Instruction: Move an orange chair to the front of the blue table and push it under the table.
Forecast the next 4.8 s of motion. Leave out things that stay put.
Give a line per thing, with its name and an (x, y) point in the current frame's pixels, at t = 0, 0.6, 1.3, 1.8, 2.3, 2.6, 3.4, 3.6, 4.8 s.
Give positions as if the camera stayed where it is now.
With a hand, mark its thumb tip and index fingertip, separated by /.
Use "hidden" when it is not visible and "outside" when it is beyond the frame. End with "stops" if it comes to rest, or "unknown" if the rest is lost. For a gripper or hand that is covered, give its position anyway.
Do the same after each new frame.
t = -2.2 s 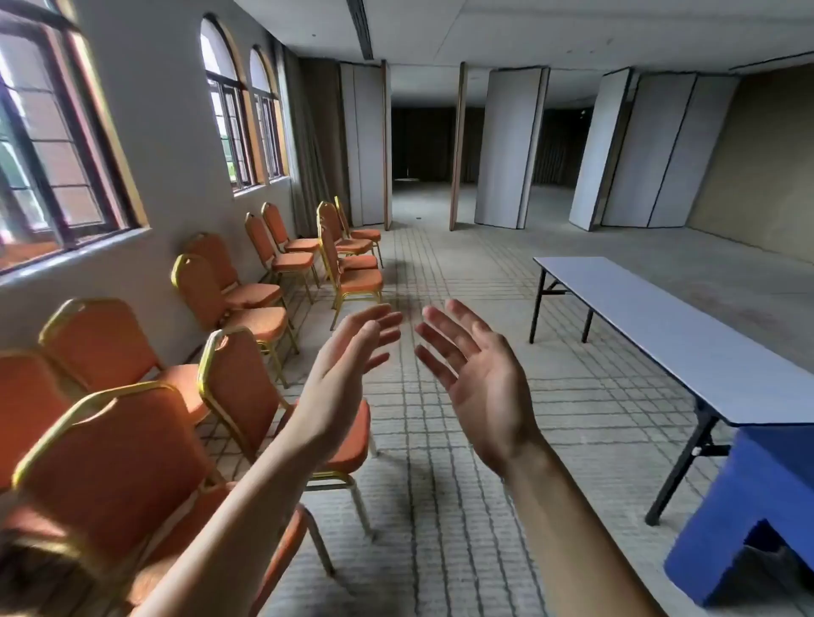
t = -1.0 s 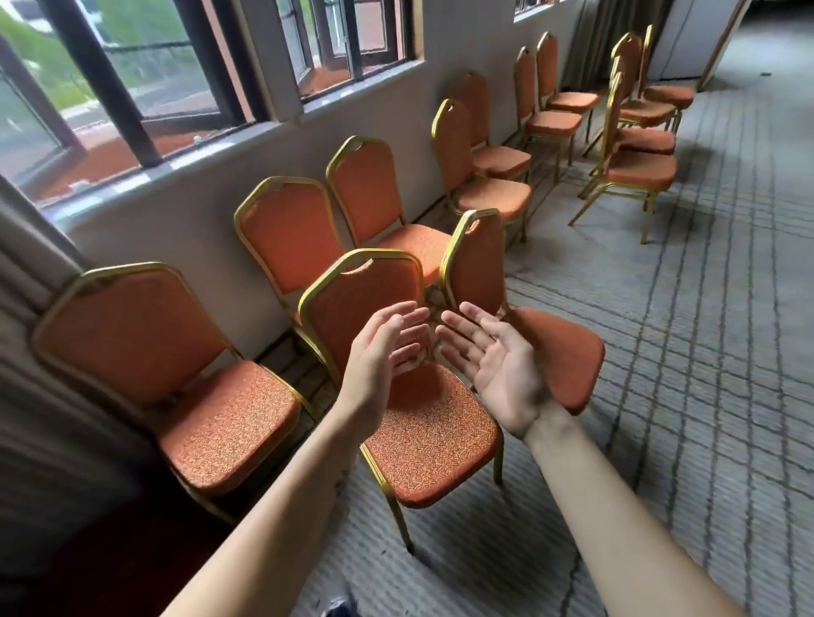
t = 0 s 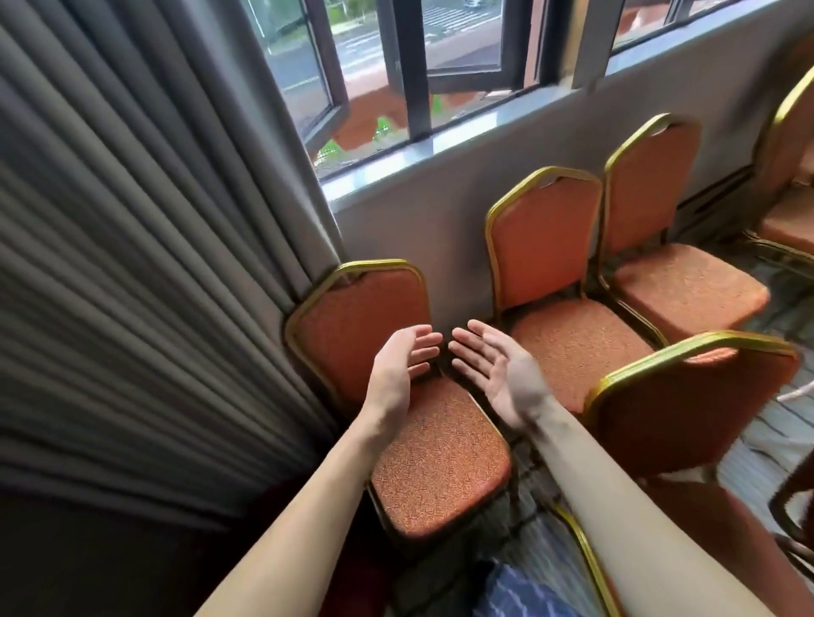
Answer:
orange chair with gold frame: (700, 471) (700, 471) (700, 471) (700, 471) (687, 496) (720, 522) outside outside outside
left hand: (411, 333)/(435, 330) (465, 290)/(481, 291) (681, 343)/(698, 337) (679, 331)/(708, 320) (668, 333)/(736, 337) (736, 358)/outside outside outside outside
right hand: (487, 338)/(467, 327) (512, 317)/(503, 306) (690, 363)/(682, 348) (682, 342)/(695, 347) (676, 358)/(681, 369) (714, 360)/(718, 382) outside outside outside

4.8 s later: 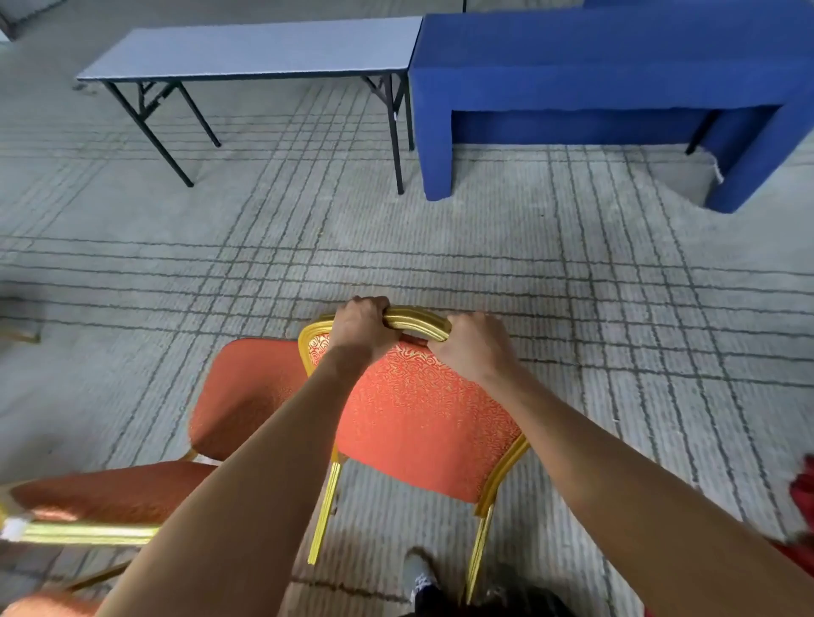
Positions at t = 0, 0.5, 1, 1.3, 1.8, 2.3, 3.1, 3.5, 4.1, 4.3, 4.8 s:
orange chair with gold frame: (417, 426) (419, 410) (442, 351) (475, 316) (559, 246) (602, 193) (677, 109) (708, 84) (757, 44) (772, 39) (793, 15)
left hand: (394, 324)/(388, 322) (402, 307)/(388, 304) (432, 240)/(418, 239) (484, 216)/(470, 213) (579, 140)/(565, 142) (630, 84)/(618, 89) (709, 16)/(701, 18) outside/(728, 4) outside outside outside
right hand: (430, 338)/(451, 345) (435, 317)/(458, 328) (461, 244)/(489, 246) (518, 209)/(541, 234) (611, 142)/(638, 149) (660, 80)/(676, 93) (737, 13)/(752, 21) (761, 5)/(780, 3) outside outside outside

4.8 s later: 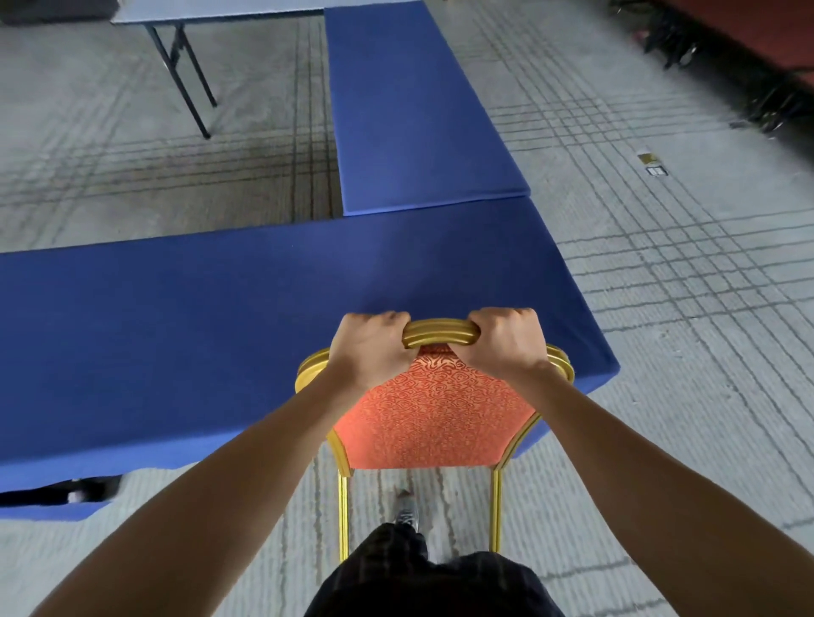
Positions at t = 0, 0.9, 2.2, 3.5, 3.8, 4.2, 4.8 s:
orange chair with gold frame: (430, 413) (436, 475) (436, 503) (444, 423) (444, 415) stops
left hand: (403, 344)/(391, 346) (473, 580)/(459, 541) (444, 606)/(433, 594) (430, 415)/(430, 418) (418, 448)/(416, 453) (298, 556)/(310, 547) outside
right hand: (455, 330)/(486, 345) (484, 567)/(487, 550) (486, 581)/(486, 574) (479, 411)/(473, 407) (493, 406)/(483, 421) (349, 521)/(338, 535) outside

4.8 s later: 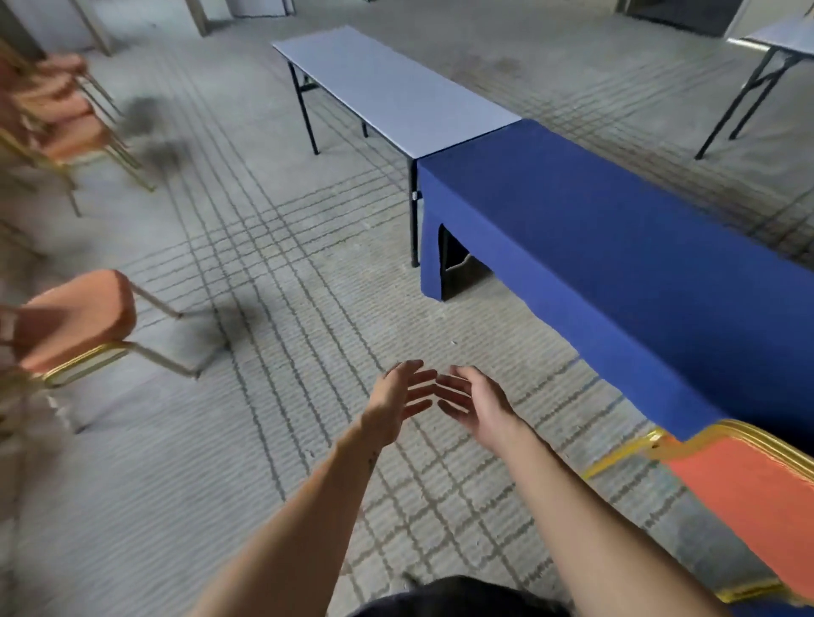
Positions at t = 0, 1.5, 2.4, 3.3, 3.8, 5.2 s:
left hand: (417, 366)/(425, 367) outside outside outside outside outside
right hand: (454, 371)/(442, 374) outside outside outside outside outside

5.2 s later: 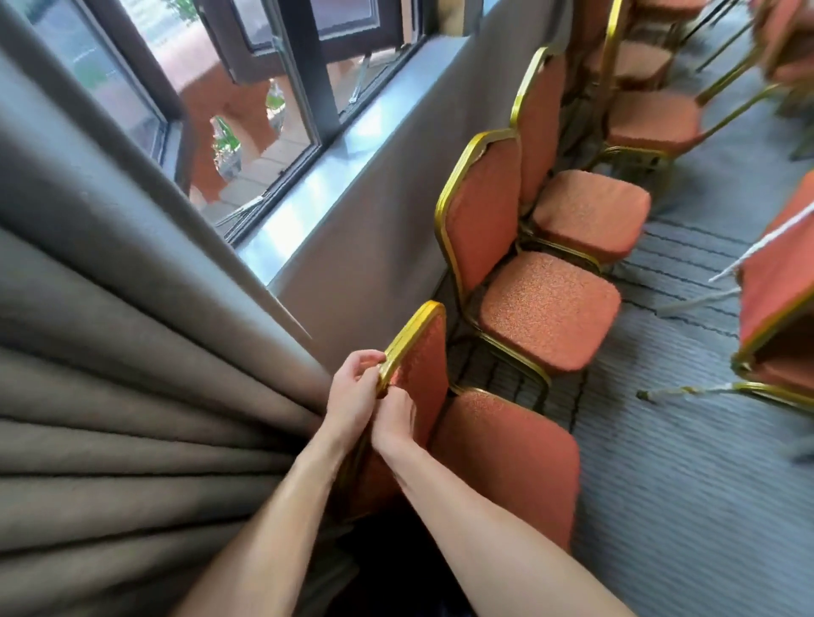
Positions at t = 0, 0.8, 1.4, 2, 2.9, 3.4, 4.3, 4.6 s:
orange chair with gold frame: (458, 439) (542, 505) (606, 540) outside outside outside outside outside
left hand: (375, 372)/(387, 358) (625, 455)/(667, 447) outside outside outside unknown
right hand: (379, 393)/(368, 402) (637, 499)/(632, 522) outside outside outside unknown

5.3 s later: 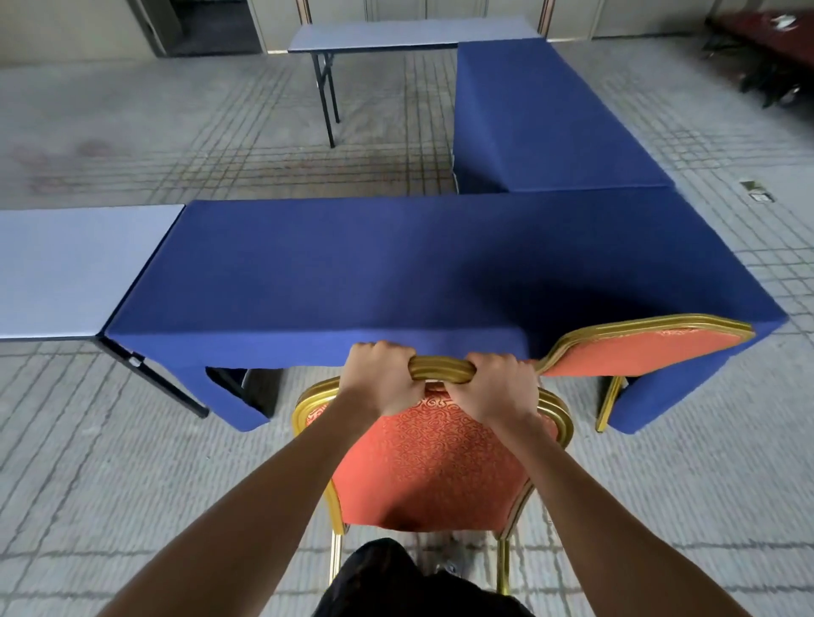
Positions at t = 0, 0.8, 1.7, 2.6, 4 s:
orange chair with gold frame: (429, 461) (453, 277) (457, 355) (458, 394) (455, 382)
left hand: (419, 372)/(402, 373) (444, 229)/(434, 225) (460, 350)/(461, 337) (456, 421)/(460, 402) (444, 392)/(442, 390)
right hand: (453, 376)/(476, 385) (476, 234)/(494, 238) (464, 351)/(481, 344) (463, 428)/(473, 406) (486, 398)/(488, 394)

